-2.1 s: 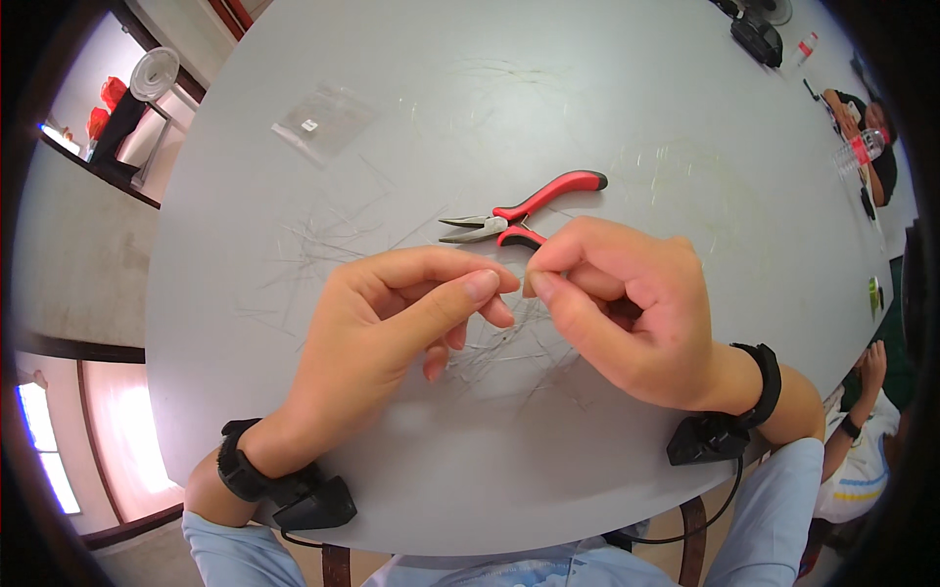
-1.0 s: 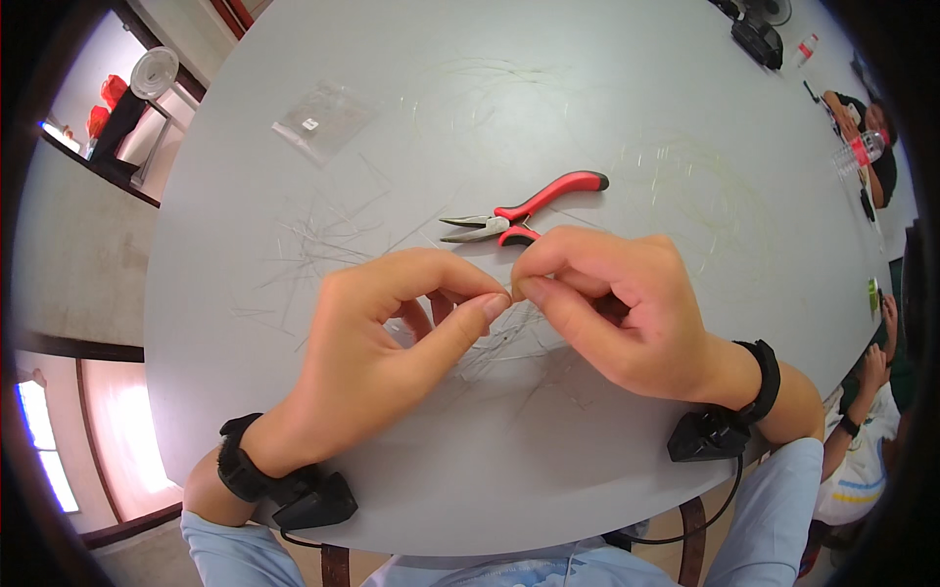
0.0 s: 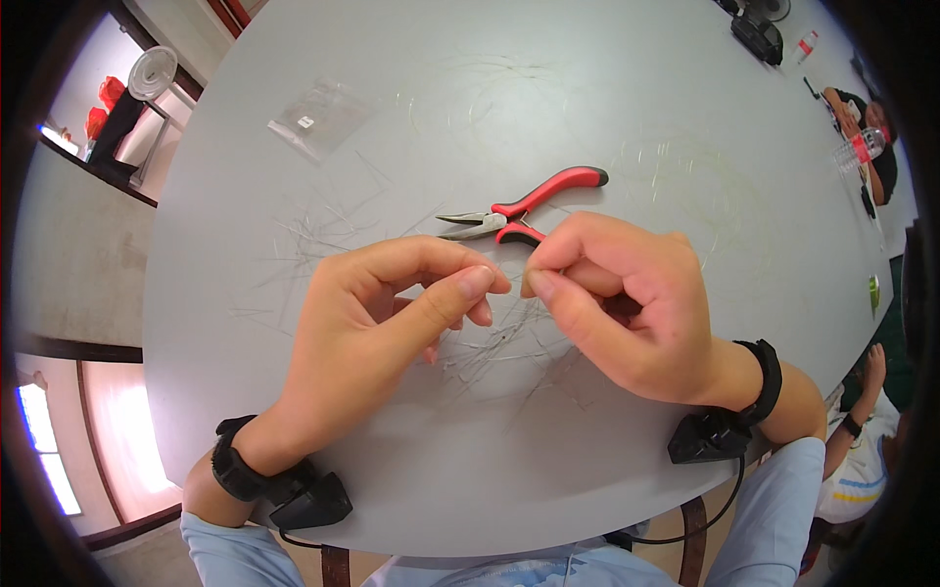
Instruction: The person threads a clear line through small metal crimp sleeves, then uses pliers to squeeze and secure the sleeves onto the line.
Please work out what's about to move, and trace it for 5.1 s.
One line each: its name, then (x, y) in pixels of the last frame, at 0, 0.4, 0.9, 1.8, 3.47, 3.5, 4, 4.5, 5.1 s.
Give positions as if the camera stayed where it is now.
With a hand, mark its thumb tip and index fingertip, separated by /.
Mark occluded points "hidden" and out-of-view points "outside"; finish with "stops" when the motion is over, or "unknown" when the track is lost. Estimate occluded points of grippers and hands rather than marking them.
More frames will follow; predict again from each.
right hand: (552, 286)/(558, 293) (548, 283)/(541, 298) (547, 292)/(545, 296) (563, 287)/(542, 294) (549, 277)/(554, 317) (548, 278)/(554, 320) (542, 279)/(551, 323) (534, 280)/(538, 326) (531, 278)/(536, 322)

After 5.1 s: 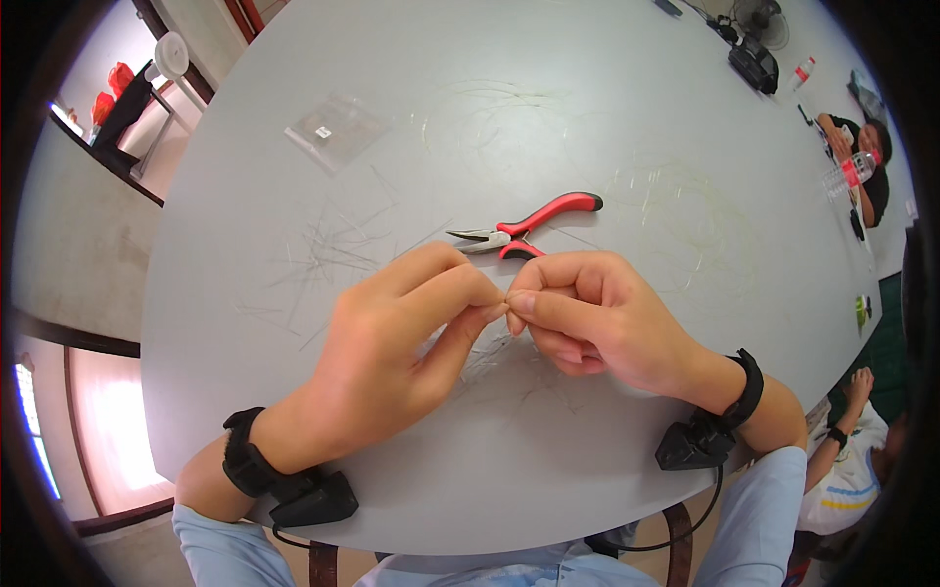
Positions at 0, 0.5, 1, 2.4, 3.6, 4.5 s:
red-handled pliers: (511, 238) (511, 238) (512, 235) (543, 225) (553, 224) (462, 189)
thin clear line: (507, 301) (488, 266) (491, 257) (474, 232) (471, 214) hidden
left hand: (475, 308)/(484, 303) (455, 275)/(470, 269) (462, 271)/(474, 272) (451, 253)/(466, 259) (450, 258)/(462, 283) (526, 356)/(531, 356)
right hand: (522, 299)/(525, 336) (535, 262)/(528, 286) (546, 263)/(562, 247) (542, 259)/(573, 246) (546, 247)/(588, 257) (456, 201)/(511, 212)

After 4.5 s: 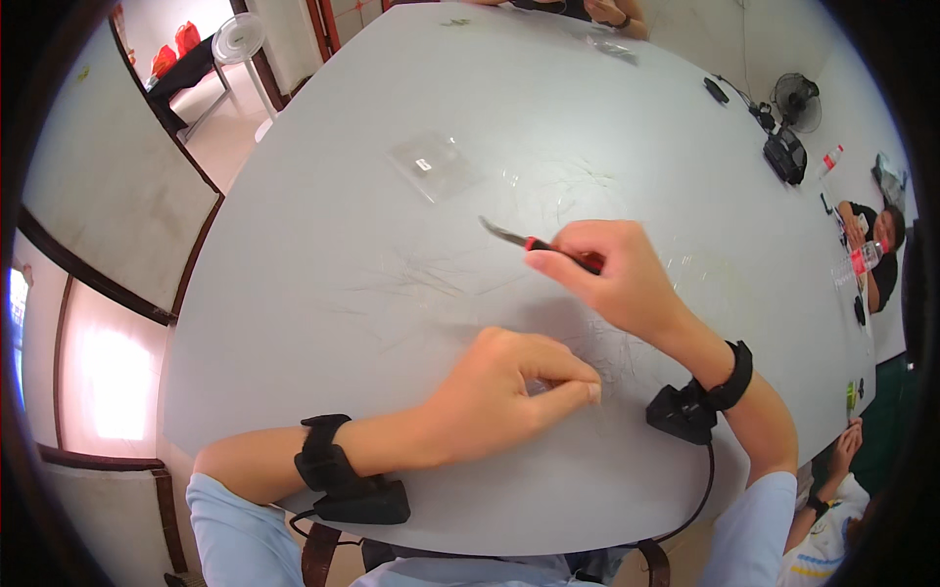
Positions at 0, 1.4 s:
red-handled pliers: (546, 248) (587, 301)
left hand: (588, 387)/(588, 389) (564, 351)/(558, 375)
right hand: (543, 258)/(582, 274) (598, 350)/(598, 344)

